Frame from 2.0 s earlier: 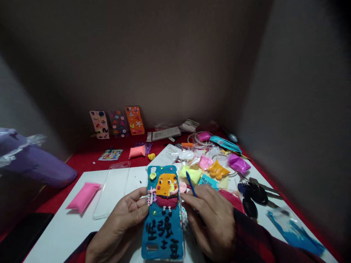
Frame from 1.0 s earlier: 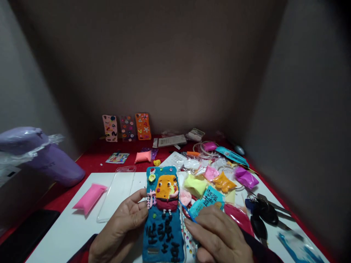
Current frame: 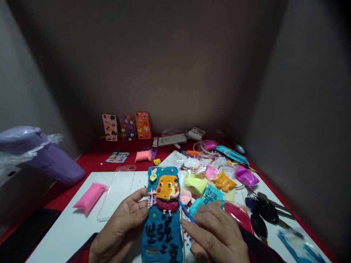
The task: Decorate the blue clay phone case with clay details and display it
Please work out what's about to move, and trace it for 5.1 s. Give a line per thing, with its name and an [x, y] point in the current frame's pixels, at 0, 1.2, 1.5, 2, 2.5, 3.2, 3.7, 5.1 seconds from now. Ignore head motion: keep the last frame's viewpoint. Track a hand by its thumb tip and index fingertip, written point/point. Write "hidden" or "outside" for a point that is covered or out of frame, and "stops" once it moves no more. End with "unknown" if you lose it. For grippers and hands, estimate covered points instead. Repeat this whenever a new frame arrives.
blue sculpting tool: [188, 213] [188, 214] [189, 213] [212, 231] [218, 228] [218, 226] [217, 226] [219, 223]
right hand: [195, 251]/[184, 225] [195, 252]/[184, 226] [197, 249]/[186, 226] [206, 231]/[199, 224] [217, 229]/[200, 224] [211, 224]/[200, 228] [211, 225]/[199, 227] [215, 223]/[204, 224]

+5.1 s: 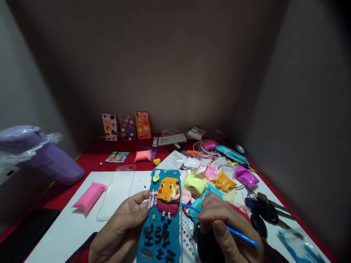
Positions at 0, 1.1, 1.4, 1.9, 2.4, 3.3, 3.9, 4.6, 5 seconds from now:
blue clay-decorated phone case: [162, 216] [161, 213] [160, 212] [162, 205] [162, 208] [160, 203] [157, 207] stops
blue sculpting tool: [219, 224] [217, 227] [218, 226] [215, 233] [210, 234] [209, 220] [207, 225] [201, 239] [202, 242]
left hand: [155, 207]/[163, 185] [156, 208]/[167, 187] [157, 207]/[165, 185] [152, 204]/[157, 185] [153, 207]/[158, 190] [148, 201]/[155, 186] [148, 207]/[157, 193] [147, 205]/[158, 191] [149, 203]/[158, 191]
right hand: [215, 224]/[204, 225] [212, 231]/[198, 222] [215, 226]/[202, 220] [204, 229]/[197, 228] [200, 231]/[192, 228] [199, 220]/[194, 209] [196, 224]/[191, 213] [192, 235]/[184, 234] [192, 237]/[183, 237]

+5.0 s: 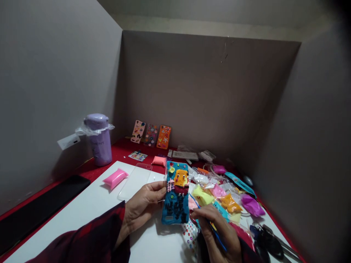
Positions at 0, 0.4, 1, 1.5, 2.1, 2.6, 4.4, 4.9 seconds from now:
blue clay-decorated phone case: [176, 192] [176, 193] [176, 193] [176, 194] [176, 194] [178, 194] [188, 219] [188, 219]
blue sculpting tool: [211, 224] [214, 224] [215, 218] [214, 220] [215, 222] [232, 221] outside outside
left hand: [171, 187]/[177, 182] [169, 187]/[175, 182] [169, 187]/[175, 183] [169, 187]/[175, 183] [171, 188]/[177, 185] [171, 189]/[177, 183] [176, 194]/[168, 187] [174, 194]/[167, 186]
right hand: [202, 221]/[196, 216] [205, 221]/[200, 215] [210, 216]/[202, 208] [210, 218]/[201, 211] [209, 219]/[201, 211] [223, 215]/[214, 206] outside [309, 242]/[299, 249]

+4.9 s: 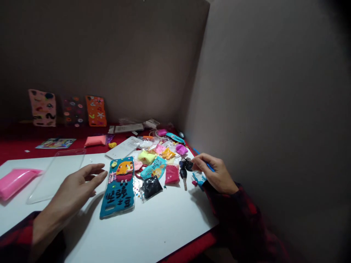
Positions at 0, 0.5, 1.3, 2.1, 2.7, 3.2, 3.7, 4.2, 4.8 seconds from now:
blue sculpting tool: [206, 162] [195, 157] hidden hidden hidden hidden hidden hidden hidden
bag of black clay: [151, 187] [151, 187] [151, 187] [153, 189] [158, 186] [156, 192] stops
plastic packet of blue tools: [199, 180] [187, 170] [180, 168] [181, 171] stops
left hand: [110, 170]/[105, 166] [112, 171]/[108, 168] [112, 170]/[111, 168] [112, 171]/[114, 171] [123, 184]/[128, 186] [136, 197]/[141, 199] [134, 200]/[140, 201] [136, 200]/[141, 203] [137, 199]/[142, 200]
right hand: [197, 159]/[195, 164] [185, 174]/[186, 168] [177, 155]/[172, 155] [155, 179]/[151, 175] [149, 197]/[152, 187] [147, 208]/[151, 195] [145, 209]/[148, 198] stops

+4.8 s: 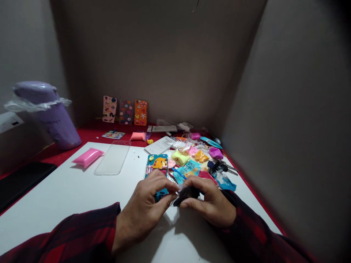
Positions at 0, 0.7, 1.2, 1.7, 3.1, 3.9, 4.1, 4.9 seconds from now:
bag of black clay: [187, 194] [187, 194] [191, 189] [191, 187] [187, 199] [186, 205] stops
left hand: [174, 193]/[179, 195] [174, 191]/[175, 197] [169, 176]/[166, 194] [174, 181]/[168, 185] [178, 197]/[181, 201] [172, 202]/[173, 211] [173, 203]/[174, 211] [173, 205]/[175, 212]
right hand: [179, 204]/[182, 198] [178, 203]/[180, 197] [185, 193]/[185, 189] [185, 188]/[186, 186] [178, 207]/[180, 202] [176, 215]/[179, 210] [176, 215]/[178, 209] [176, 213]/[180, 211]

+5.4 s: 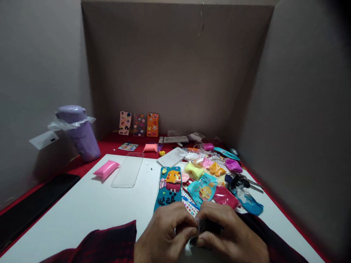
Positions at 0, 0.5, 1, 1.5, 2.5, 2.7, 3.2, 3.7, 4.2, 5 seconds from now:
blue sculpting tool: hidden hidden hidden [202, 194] [211, 177] [210, 178] [211, 177] [213, 183] [205, 196] [201, 200]
bag of black clay: [206, 227] [205, 226] [212, 202] [202, 194] stops
left hand: [192, 231]/[197, 238] [192, 220]/[192, 232] [193, 207]/[186, 217] [197, 207]/[190, 226] [196, 209]/[191, 221] [193, 207]/[194, 215] [193, 197]/[188, 218] [194, 199]/[192, 217] [193, 197]/[192, 222] [186, 195]/[183, 223]
right hand: [196, 239]/[200, 237] [195, 237]/[196, 229] [207, 196]/[203, 197] [199, 218]/[196, 214] [208, 189]/[209, 196] [208, 191]/[202, 193] [209, 191]/[208, 197] [210, 198]/[204, 200] [205, 215]/[198, 218] [189, 207]/[187, 212]

